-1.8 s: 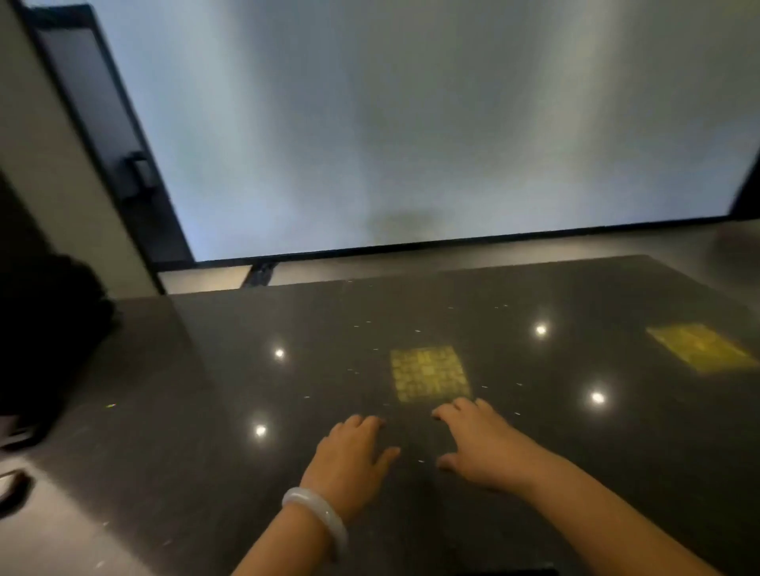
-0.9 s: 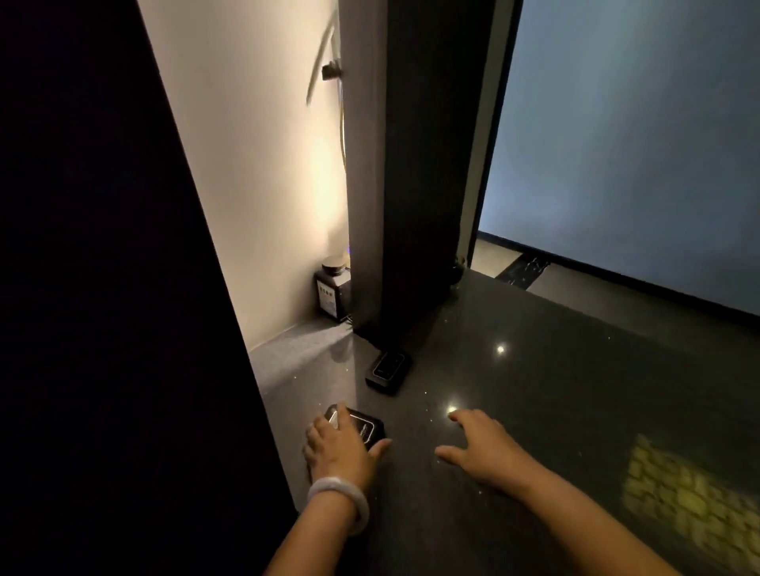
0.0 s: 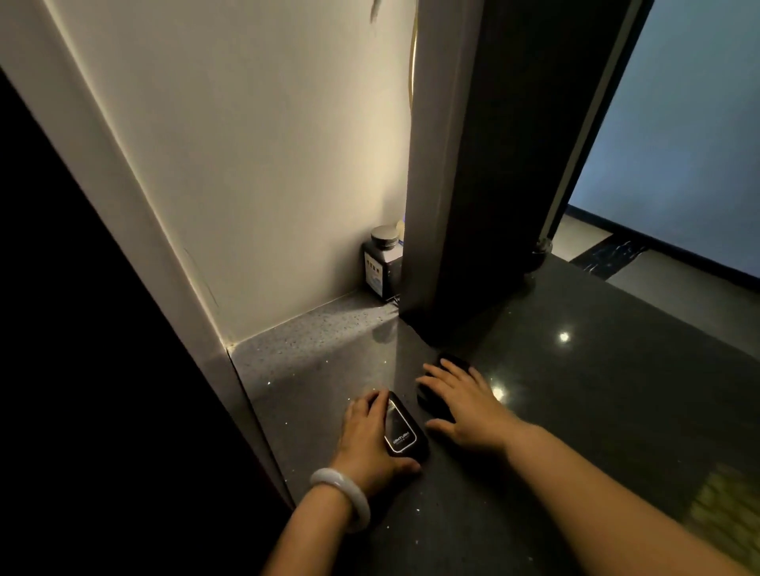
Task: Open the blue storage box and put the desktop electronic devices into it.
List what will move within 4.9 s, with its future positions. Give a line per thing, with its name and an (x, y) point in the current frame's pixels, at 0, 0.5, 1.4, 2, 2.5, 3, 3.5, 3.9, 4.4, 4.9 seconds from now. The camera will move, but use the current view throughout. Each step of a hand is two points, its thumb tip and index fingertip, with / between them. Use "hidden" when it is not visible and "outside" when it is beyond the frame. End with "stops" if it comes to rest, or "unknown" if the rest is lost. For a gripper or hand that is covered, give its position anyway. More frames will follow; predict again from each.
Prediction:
black pocket device with white label: (400, 429) (466, 506) (487, 502) hidden hidden hidden hidden hidden hidden hidden
black pocket device with silver outline: (443, 382) (540, 485) (520, 487) outside hidden hidden hidden hidden hidden hidden
left hand: (418, 460)/(385, 380) (479, 532)/(453, 421) (495, 515)/(470, 440) outside unknown
right hand: (425, 421)/(416, 371) (519, 496)/(542, 436) (501, 496)/(524, 479) outside unknown

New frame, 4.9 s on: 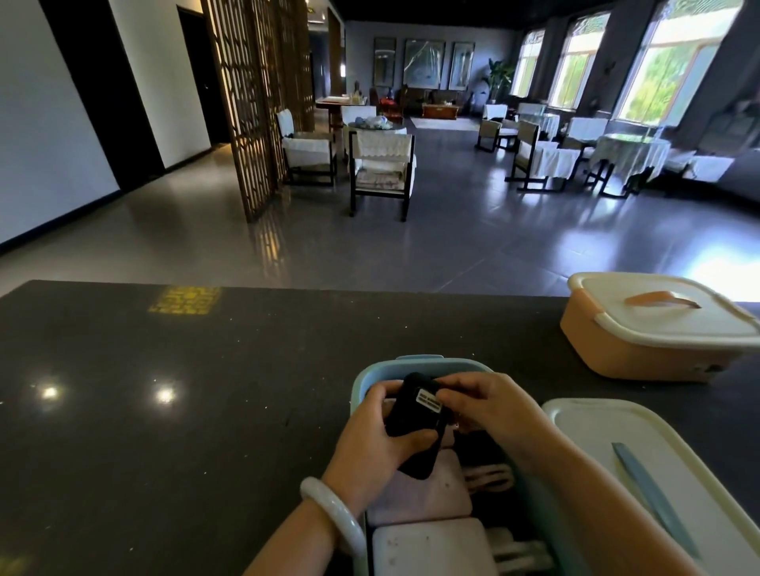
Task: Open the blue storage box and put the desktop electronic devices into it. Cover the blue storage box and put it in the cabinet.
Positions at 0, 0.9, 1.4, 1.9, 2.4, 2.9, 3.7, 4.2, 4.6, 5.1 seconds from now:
cream lid with blue handle: (654, 496) (654, 496) (654, 496) (654, 496) (654, 496) (654, 496) (683, 510) (709, 483) (671, 402) (470, 474)
left hand: (435, 432)/(415, 384) (408, 436)/(392, 389) (407, 438)/(390, 389) (410, 436)/(392, 387) (406, 439)/(392, 390) (472, 430)/(457, 396) (625, 523)/(560, 467) (663, 506)/(593, 440) (601, 412)/(537, 354) (403, 494)/(360, 440)
right hand: (437, 395)/(426, 386) (472, 398)/(475, 381) (469, 398)/(472, 382) (472, 396)/(475, 374) (477, 392)/(477, 373) (539, 392)/(534, 373) (720, 505)/(725, 466) (732, 487)/(739, 447) (678, 401)/(688, 361) (520, 479)/(541, 422)

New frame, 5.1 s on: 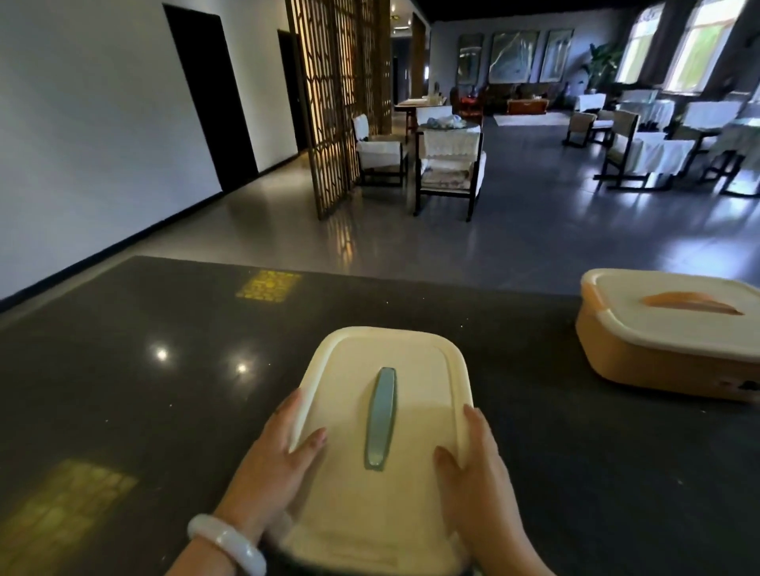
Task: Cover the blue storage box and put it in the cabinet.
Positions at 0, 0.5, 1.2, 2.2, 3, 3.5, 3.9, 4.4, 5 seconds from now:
blue storage box: (373, 456) (373, 456) (373, 456) hidden hidden hidden (400, 459) (458, 509) (458, 530)
cream lid with blue handle: (381, 422) (379, 427) (368, 438) (386, 428) (388, 432) (388, 431) (401, 431) (455, 478) (461, 493)
left hand: (324, 429)/(304, 384) (304, 420)/(290, 389) outside/(353, 476) (386, 382)/(375, 330) (390, 393)/(380, 342) (390, 395)/(380, 344) (377, 403)/(362, 356) (376, 453)/(346, 404) (356, 426)/(350, 466)
right hand: (437, 440)/(477, 397) (432, 441)/(473, 399) outside/(377, 479) (390, 349)/(407, 313) (394, 343)/(394, 333) (397, 332)/(394, 338) (451, 345)/(448, 354) (586, 518)/(594, 526) (588, 485)/(597, 527)

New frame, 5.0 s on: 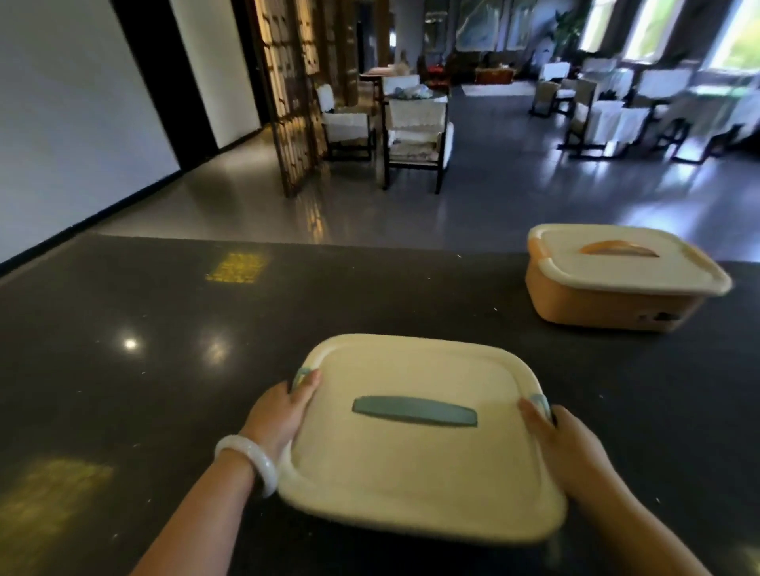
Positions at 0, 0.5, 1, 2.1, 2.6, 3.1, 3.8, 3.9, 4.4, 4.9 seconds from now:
blue storage box: (416, 449) (479, 499) outside hidden hidden hidden hidden hidden hidden hidden
cream lid with blue handle: (416, 416) (489, 463) outside hidden hidden hidden hidden hidden hidden hidden
left hand: (320, 366)/(317, 403) (396, 394)/(386, 408) outside unknown
right hand: (519, 397)/(527, 430) (632, 479)/(628, 515) outside unknown

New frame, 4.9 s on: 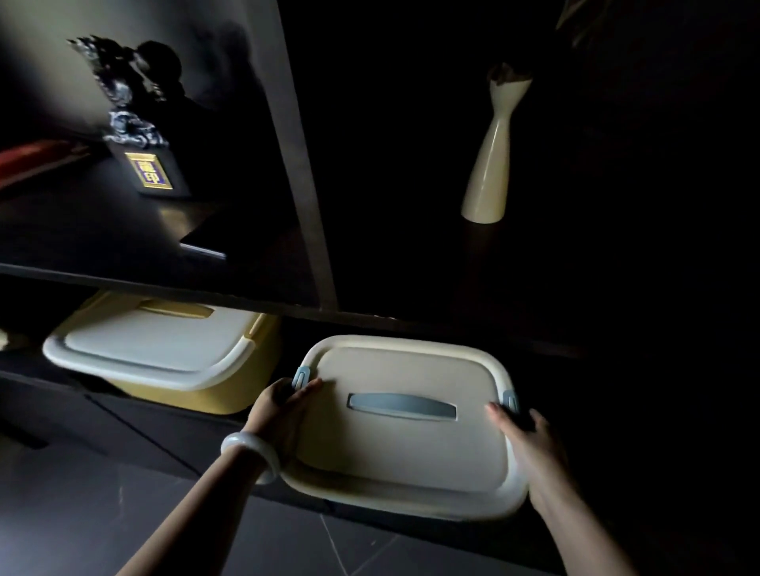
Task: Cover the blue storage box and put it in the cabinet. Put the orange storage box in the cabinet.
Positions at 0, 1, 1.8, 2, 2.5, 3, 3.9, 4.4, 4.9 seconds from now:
blue storage box: (401, 439) (385, 411) (368, 400) (370, 399) (366, 398) (365, 398) (364, 403) (364, 403) hidden
cream lid with blue handle: (403, 410) (385, 379) (368, 360) (368, 359) (365, 359) (365, 359) (367, 359) (367, 359) hidden
left hand: (323, 377)/(316, 392) (325, 429)/(310, 401) (305, 399)/(293, 378) (305, 402)/(292, 379) (302, 399)/(291, 380) (302, 400)/(292, 378) (341, 435)/(326, 418) outside unknown
right hand: (488, 405)/(525, 407) (470, 374)/(495, 372) (447, 357)/(473, 358) (447, 356)/(472, 358) (446, 356)/(471, 358) (445, 356)/(472, 356) (495, 415)/(507, 409) outside unknown

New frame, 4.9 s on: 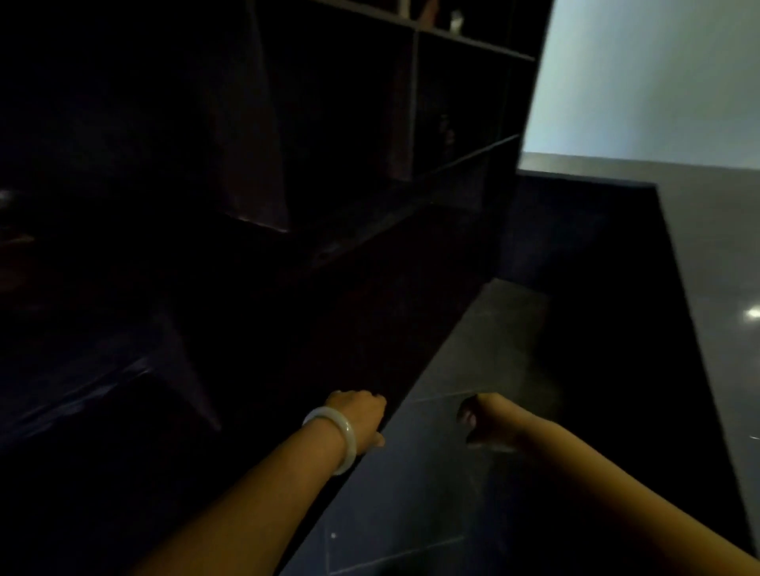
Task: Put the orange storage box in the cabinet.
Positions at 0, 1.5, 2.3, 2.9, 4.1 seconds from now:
left hand: (385, 437)/(374, 416) (605, 215)/(610, 212) (733, 205)/(744, 203) outside outside
right hand: (471, 426)/(464, 413) (656, 233)/(658, 232) outside outside outside

